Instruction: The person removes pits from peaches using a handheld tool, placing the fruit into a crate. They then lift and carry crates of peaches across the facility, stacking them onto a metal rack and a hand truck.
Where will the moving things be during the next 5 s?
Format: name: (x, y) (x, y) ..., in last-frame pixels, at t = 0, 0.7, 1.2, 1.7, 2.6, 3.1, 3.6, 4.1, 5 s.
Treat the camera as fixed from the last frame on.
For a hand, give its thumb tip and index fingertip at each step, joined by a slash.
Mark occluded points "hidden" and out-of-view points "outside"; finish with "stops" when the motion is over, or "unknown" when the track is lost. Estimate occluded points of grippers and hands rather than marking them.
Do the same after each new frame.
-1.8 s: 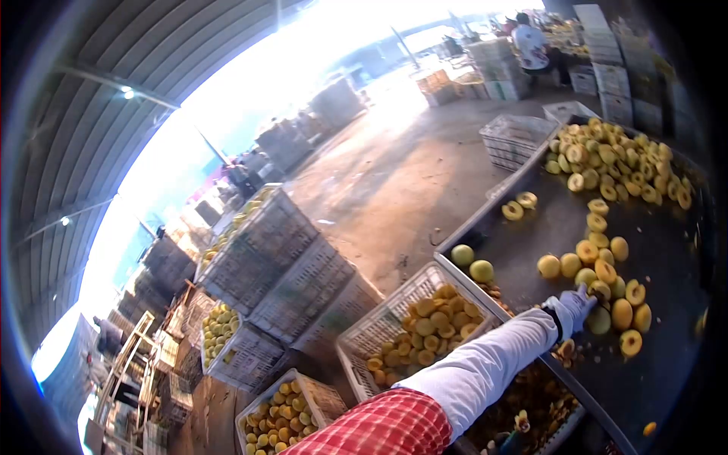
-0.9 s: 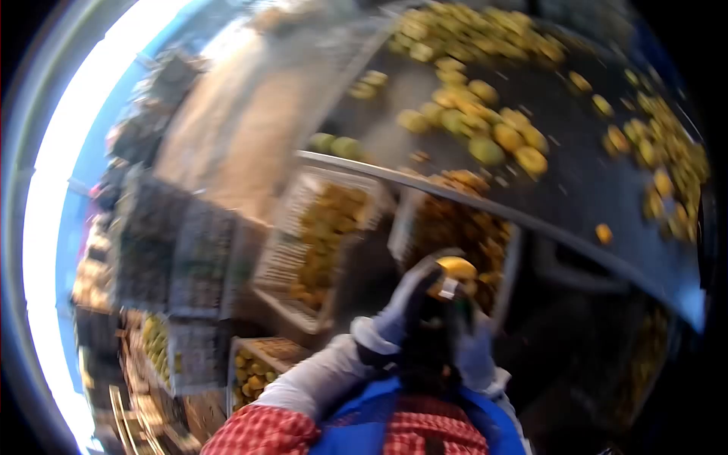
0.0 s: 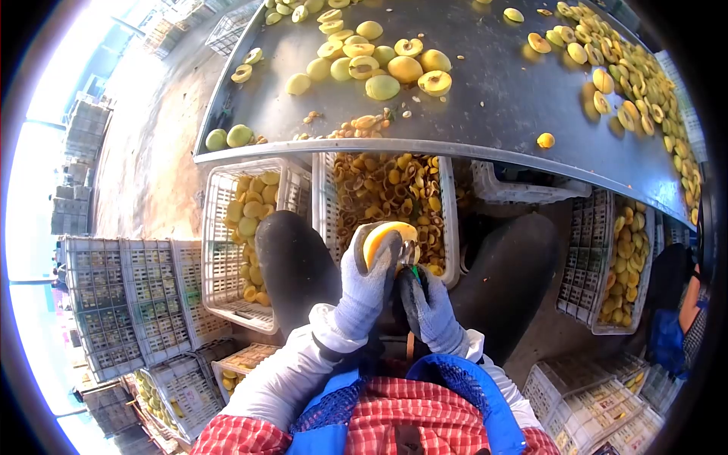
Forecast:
green-handled pitting tool: (413, 268) (418, 280) (410, 239) (408, 231) (398, 212) (395, 225) (391, 230) (413, 194) (420, 234)
yellow peach half: (389, 241) (413, 240) (373, 243) hidden hidden hidden hidden hidden hidden
yellow peach half: (298, 84) (298, 84) (298, 84) (298, 84) (382, 185) (388, 201) hidden hidden hidden
greenish peach half: (382, 86) (382, 86) (382, 86) (382, 86) (382, 86) (382, 86) (382, 86) (381, 89) (419, 206)
left hand: (397, 237)/(392, 228) (406, 232)/(422, 235) (383, 245)/(369, 224) (280, 148)/(265, 126) (360, 163)/(388, 167) (393, 196)/(393, 179) (257, 174)/(243, 162) (391, 97)/(396, 72) (415, 179)/(427, 185)
right hand: (399, 288)/(400, 270) (429, 263)/(420, 300) (396, 251)/(405, 236) (396, 241)/(402, 231) (394, 217)/(396, 213) (396, 237)/(383, 260) (401, 222)/(381, 244) (418, 199)/(398, 217) (428, 226)/(425, 256)

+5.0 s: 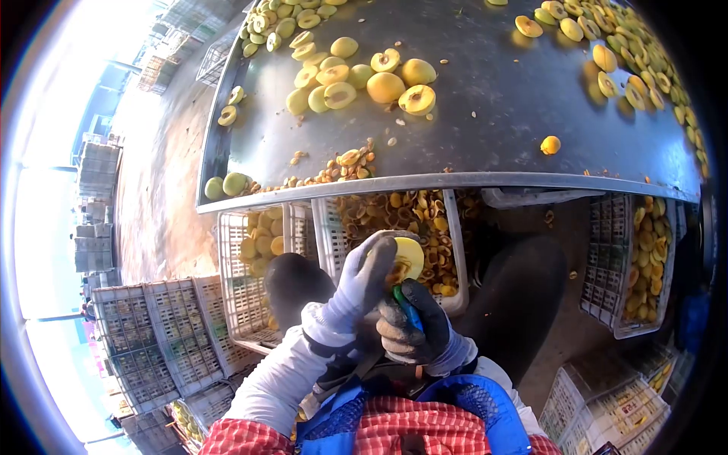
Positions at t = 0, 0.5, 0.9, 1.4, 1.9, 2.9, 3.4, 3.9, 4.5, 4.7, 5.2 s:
green-handled pitting tool: (400, 296) (387, 271) (391, 242) (414, 244) (428, 286) (372, 333) (338, 61) outside (305, 24) (327, 56) (417, 119)
pale yellow peach half: (339, 96) (339, 96) (350, 96) (407, 220) (418, 257) (375, 285) hidden hidden hidden hidden hidden
bunch of peach halves: (305, 7) (305, 7) (305, 7) (305, 7) (305, 7) (305, 7) (305, 7) (294, 15) (319, 58) (335, 112) (345, 133)
left hand: (389, 240)/(408, 238) (245, 200)/(231, 185) (353, 102)/(348, 79) (388, 202)/(401, 191) (398, 256)/(401, 229) (352, 260)/(373, 263) (219, 137)/(210, 125) (252, 26)/(245, 27) (297, 42)/(302, 33) (311, 87)/(313, 66) (267, 120)/(262, 104)
right hand: (410, 285)/(405, 319) (396, 261)/(379, 290) (395, 244)/(380, 265) (407, 258)/(411, 247) (417, 309)/(426, 284) (382, 313)/(379, 355) (342, 72)/(340, 59) outside (320, 28)/(308, 21) (342, 66)/(327, 56) (419, 82)/(404, 113)

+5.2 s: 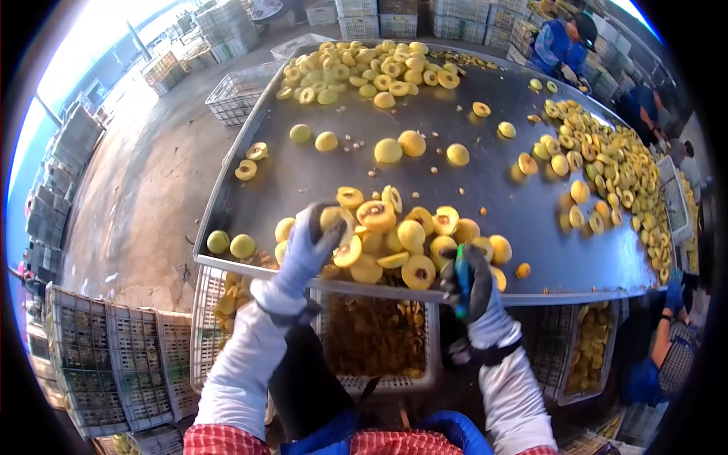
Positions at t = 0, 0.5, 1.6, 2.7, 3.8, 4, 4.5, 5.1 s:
green-handled pitting tool: (462, 267) (409, 377) (393, 378) (373, 358) (401, 385) (398, 389) (396, 392) (393, 398)
yellow peach half: (334, 221) (402, 364) (377, 370) hidden hidden hidden hidden hidden
yellow peach half: (347, 250) (347, 250) (347, 250) (347, 250) (391, 369) (391, 375) stops
left hand: (340, 227)/(335, 207) (386, 351)/(399, 338) (366, 358)/(381, 346) (328, 281)/(302, 265) (384, 367)/(383, 350) (389, 374)/(385, 357) (386, 382)/(381, 363) (403, 377)/(403, 363)
right hand: (472, 244)/(451, 258) (405, 388)/(413, 387) (387, 388)/(389, 381) (379, 363)/(362, 360) (398, 396)/(402, 386) (393, 402)/(396, 391) (389, 408)/(394, 400) (391, 407)/(376, 416)

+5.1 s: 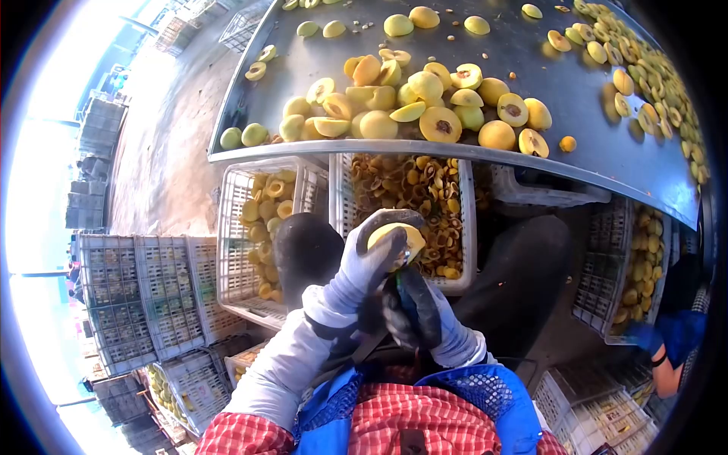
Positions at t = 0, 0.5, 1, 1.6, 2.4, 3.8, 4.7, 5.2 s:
green-handled pitting tool: (400, 273) (405, 259) (430, 215) (415, 216) (401, 267) (415, 217) (434, 221) (403, 255)
yellow peach half: (397, 241) (245, 217) hidden hidden hidden hidden hidden hidden
yellow peach half: (331, 126) (331, 126) (349, 160) (379, 218) (377, 240) hidden hidden hidden
yellow peach half: (292, 127) (292, 127) (292, 127) (292, 127) (292, 127) (318, 121) (392, 232) (382, 227)
left hand: (408, 234)/(413, 220) (241, 212)/(240, 202) (353, 118)/(330, 110) (375, 196)/(387, 194) (368, 229)/(377, 216) (322, 118)/(320, 110) (401, 217)/(409, 222) (378, 211)/(378, 204)
right hand: (395, 284)/(378, 300) (420, 248)/(401, 276) (424, 226)/(438, 211) (397, 228)/(399, 220) (389, 278)/(400, 268) (415, 220)/(401, 235) (414, 231)/(421, 221) (398, 262)/(410, 252)

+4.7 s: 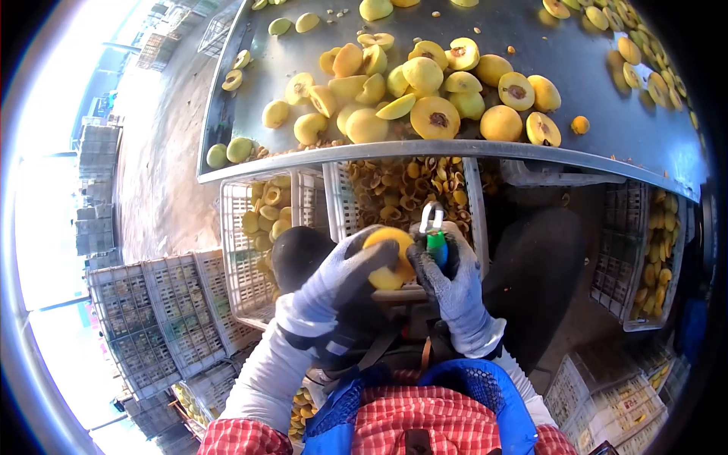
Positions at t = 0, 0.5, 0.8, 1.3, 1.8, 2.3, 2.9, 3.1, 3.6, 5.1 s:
green-handled pitting tool: (435, 240) (402, 281) (408, 286) (410, 284) (416, 285) (392, 301) (388, 303) (406, 274) (400, 212) (389, 282)
yellow peach half: (388, 257) (376, 252) (384, 263) (384, 263) (403, 264) (387, 261) (353, 260) (243, 245) hidden hidden
yellow peach half: (275, 114) (275, 114) (275, 114) (275, 114) (275, 114) (275, 114) (275, 114) (275, 114) (275, 114) (392, 243)
left hand: (394, 244)/(406, 243) (368, 239)/(369, 226) (376, 260)/(371, 234) (377, 261)/(371, 235) (401, 260)/(402, 238) (385, 254)/(388, 236) (327, 248)/(342, 243) (240, 242)/(238, 241) (446, 361)/(466, 334) (374, 220)/(397, 220)
right hand: (412, 254)/(419, 240) (396, 289)/(410, 277) (397, 294)/(404, 280) (402, 294)/(405, 281) (406, 309)/(408, 284) (404, 282)/(399, 323) (399, 284)/(387, 322) (420, 261)/(400, 292) (378, 218)/(386, 224) (388, 307)/(381, 313)

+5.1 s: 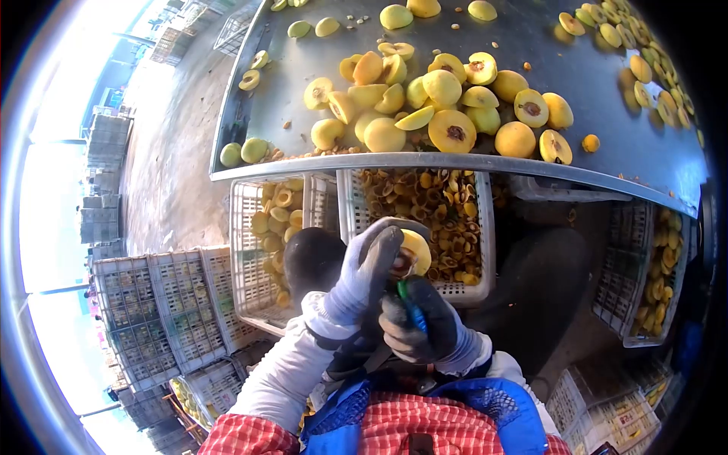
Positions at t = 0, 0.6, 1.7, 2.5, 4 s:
green-handled pitting tool: (403, 290) (402, 250) (418, 294) (402, 262) (413, 277)
yellow peach half: (328, 133) (328, 132) (408, 252) hidden hidden
yellow peach half: (341, 107) (341, 107) (341, 107) (341, 107) (397, 250)
left hand: (393, 229)/(413, 230) (330, 140)/(306, 122) (419, 245)/(432, 230) (269, 177)/(255, 156) (384, 235)/(396, 228)
right hand: (401, 314)/(393, 320) (413, 247)/(394, 271) (433, 289)/(417, 317) (411, 258)/(393, 281) (405, 286)/(413, 275)

